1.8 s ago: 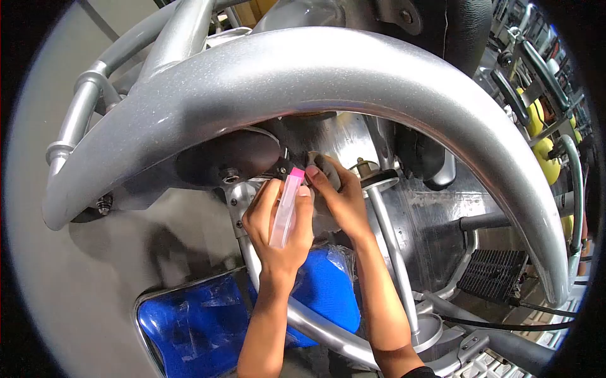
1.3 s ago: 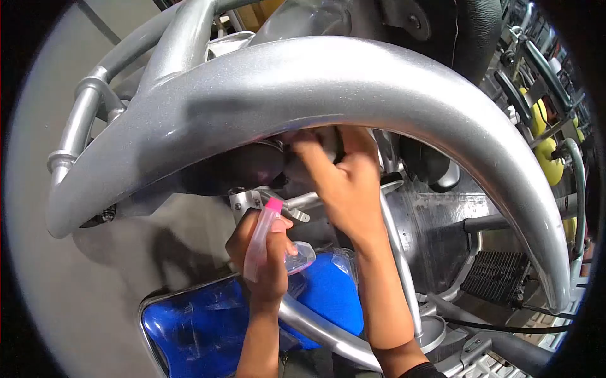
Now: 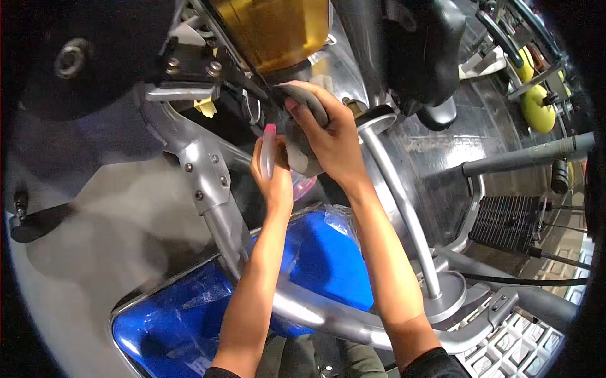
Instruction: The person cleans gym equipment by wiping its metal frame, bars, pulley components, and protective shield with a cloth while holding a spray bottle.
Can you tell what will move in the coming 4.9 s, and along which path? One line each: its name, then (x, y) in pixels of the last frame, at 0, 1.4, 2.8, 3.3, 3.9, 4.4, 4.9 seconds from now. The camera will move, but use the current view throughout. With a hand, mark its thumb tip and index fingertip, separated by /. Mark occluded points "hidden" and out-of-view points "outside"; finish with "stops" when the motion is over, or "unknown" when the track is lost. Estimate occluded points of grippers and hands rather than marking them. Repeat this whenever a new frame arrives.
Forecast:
clear spray bottle with pink nozzle: (282, 168) (291, 163) (266, 155) (262, 155) (203, 195) (223, 246) (235, 245)
grey cleaning cloth: (303, 128) (316, 137) (313, 140) (305, 136) (277, 115) (275, 109) (336, 173)
left hand: (281, 135)/(282, 138) (291, 128)/(292, 127) (259, 119)/(266, 124) (265, 124)/(269, 127) (200, 162)/(207, 165) (235, 226)/(239, 227) (247, 226)/(249, 230)
right hand: (295, 109)/(288, 93) (314, 127)/(309, 118) (322, 117)/(310, 115) (315, 98)/(297, 100) (291, 36)/(257, 38) (279, 10)/(224, 15) (355, 140)/(334, 135)

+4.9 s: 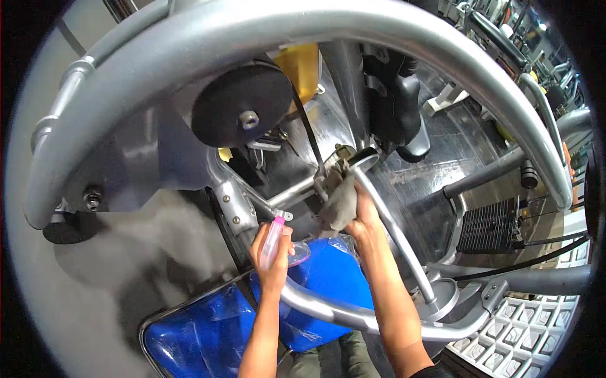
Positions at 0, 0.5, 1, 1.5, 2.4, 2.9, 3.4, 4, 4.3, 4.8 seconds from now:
clear spray bottle with pink nozzle: (277, 246) (328, 215) (331, 206) (334, 194) (326, 191) (328, 190) (327, 192) (339, 191) stops
grey cleaning cloth: (338, 198) (366, 232) (372, 221) (372, 218) (352, 165) (347, 162) (376, 164) (377, 164) (368, 184) (370, 190)
left hand: (287, 231)/(287, 235) (338, 199)/(335, 197) (339, 191)/(336, 196) (343, 182)/(339, 188) (337, 184)/(332, 185) (337, 184)/(335, 172) (336, 188)/(329, 180) (349, 188)/(342, 191) (355, 189)/(348, 190) (353, 188)/(348, 189)
right hand: (350, 175)/(336, 173) (370, 221)/(368, 215) (374, 216)/(379, 206) (372, 218)/(378, 209) (346, 177)/(346, 164) (343, 170)/(344, 159) (379, 154)/(385, 153) (381, 155)/(383, 155) (374, 173)/(371, 173) (377, 180)/(374, 178)

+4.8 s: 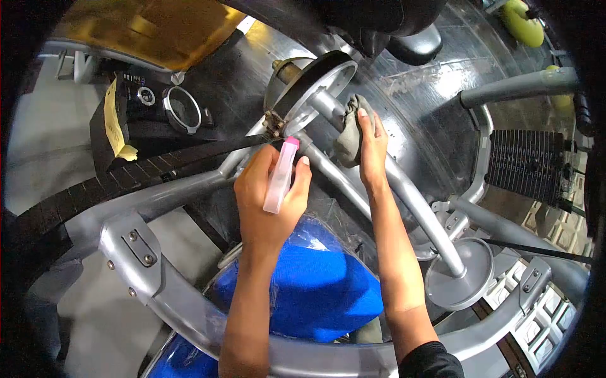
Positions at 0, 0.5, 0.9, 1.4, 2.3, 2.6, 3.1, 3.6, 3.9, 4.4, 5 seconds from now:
clear spray bottle with pink nozzle: (280, 184) (298, 213) (286, 217) (293, 205) stops
grey cleaning cloth: (351, 132) (299, 128) (304, 122) (307, 121) (333, 104) (330, 103) (295, 135) (292, 146) (298, 135) (290, 140) (298, 149)
left hand: (301, 160)/(288, 169) (309, 191)/(300, 194) (296, 200)/(286, 196) (302, 190)/(298, 190) (302, 190)/(296, 188) (302, 189)/(296, 186) (297, 189)/(290, 186) (299, 188)/(292, 186) stops
right hand: (362, 111)/(356, 105) (296, 122)/(307, 114) (310, 98)/(319, 99) (308, 104)/(323, 102) (340, 81)/(343, 90) (337, 72)/(350, 72) (304, 119)/(309, 122) (300, 123)/(304, 122) (306, 117)/(316, 120) (294, 131)/(301, 126) (297, 134)/(296, 131)

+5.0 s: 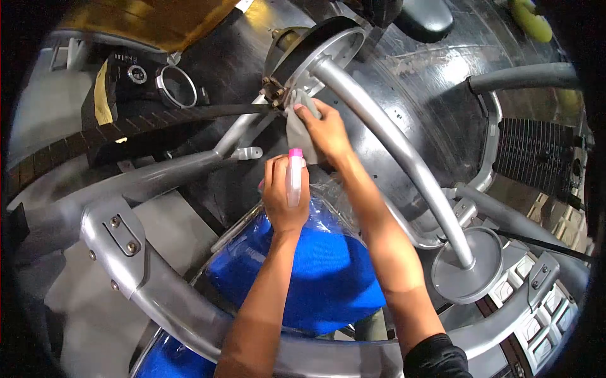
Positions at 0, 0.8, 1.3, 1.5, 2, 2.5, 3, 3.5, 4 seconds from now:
clear spray bottle with pink nozzle: (293, 181) (312, 134) (313, 156) (315, 187) (308, 183) (309, 182) stops
grey cleaning cloth: (300, 123) (382, 121) (381, 120) (378, 121) (337, 71) (326, 70) (360, 99) (377, 107) (360, 89)
left hand: (302, 165)/(294, 159) (328, 116)/(318, 124) (329, 141)/(320, 143) (330, 174)/(324, 167) (321, 169)/(314, 161) (322, 169)/(317, 161) stops
right hand: (298, 105)/(298, 103) (381, 114)/(386, 102) (377, 117)/(383, 103) (376, 114)/(384, 99) (328, 74)/(335, 57) (323, 89)/(313, 71) (343, 61)/(350, 62) (358, 78)/(354, 90) (357, 109)/(342, 85)

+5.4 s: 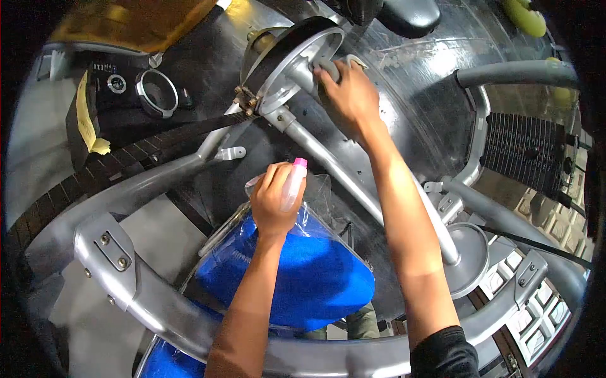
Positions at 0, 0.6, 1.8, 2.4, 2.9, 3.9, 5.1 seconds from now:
clear spray bottle with pink nozzle: (291, 188) (291, 187) (289, 187) (290, 186) (290, 186) (290, 183) (362, 201)
grey cleaning cloth: (330, 87) (346, 97) (343, 119) (385, 138) (381, 129) (370, 121) (416, 185)
left hand: (305, 176)/(299, 169) (303, 176)/(298, 169) (302, 177)/(296, 168) (302, 175)/(295, 166) (303, 176)/(295, 165) (312, 174)/(306, 165) (396, 199)/(374, 195)
right hand: (318, 71)/(332, 63) (332, 84)/(335, 69) (337, 133)/(330, 110) (368, 111)/(366, 124) (374, 127)/(372, 110) (365, 123)/(371, 109) (414, 189)/(419, 168)

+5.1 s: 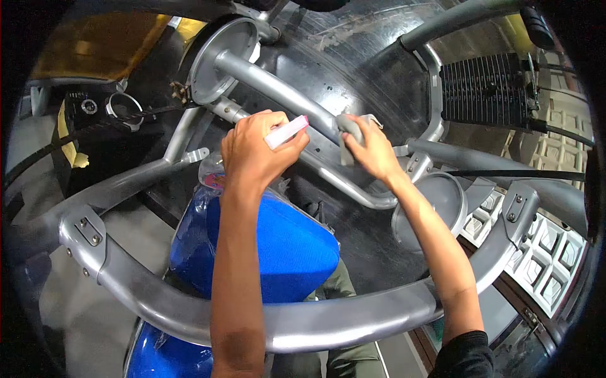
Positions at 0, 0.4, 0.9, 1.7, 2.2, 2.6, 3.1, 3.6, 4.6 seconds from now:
clear spray bottle with pink nozzle: (270, 142) (273, 135) (275, 139) (283, 140) (292, 145) (294, 147) (302, 151) (310, 160) (312, 162)
grey cleaning cloth: (349, 132) (313, 104) (320, 106) (363, 140) (359, 148) (324, 109) (353, 137) (398, 172) (374, 151)
left hand: (302, 133)/(283, 136) (303, 128)/(287, 135) (304, 129)/(285, 139) (313, 131)/(297, 140) (321, 139)/(306, 146) (325, 141)/(307, 148) (333, 146)/(313, 154) (341, 157)/(320, 160) (343, 162)/(319, 163)
right hand: (346, 136)/(349, 117) (308, 126)/(300, 121) (309, 101)/(314, 92) (355, 141)/(354, 121) (358, 168)/(340, 159) (320, 134)/(302, 122) (332, 112)/(337, 122) (391, 162)/(392, 160) (352, 128)/(355, 130)

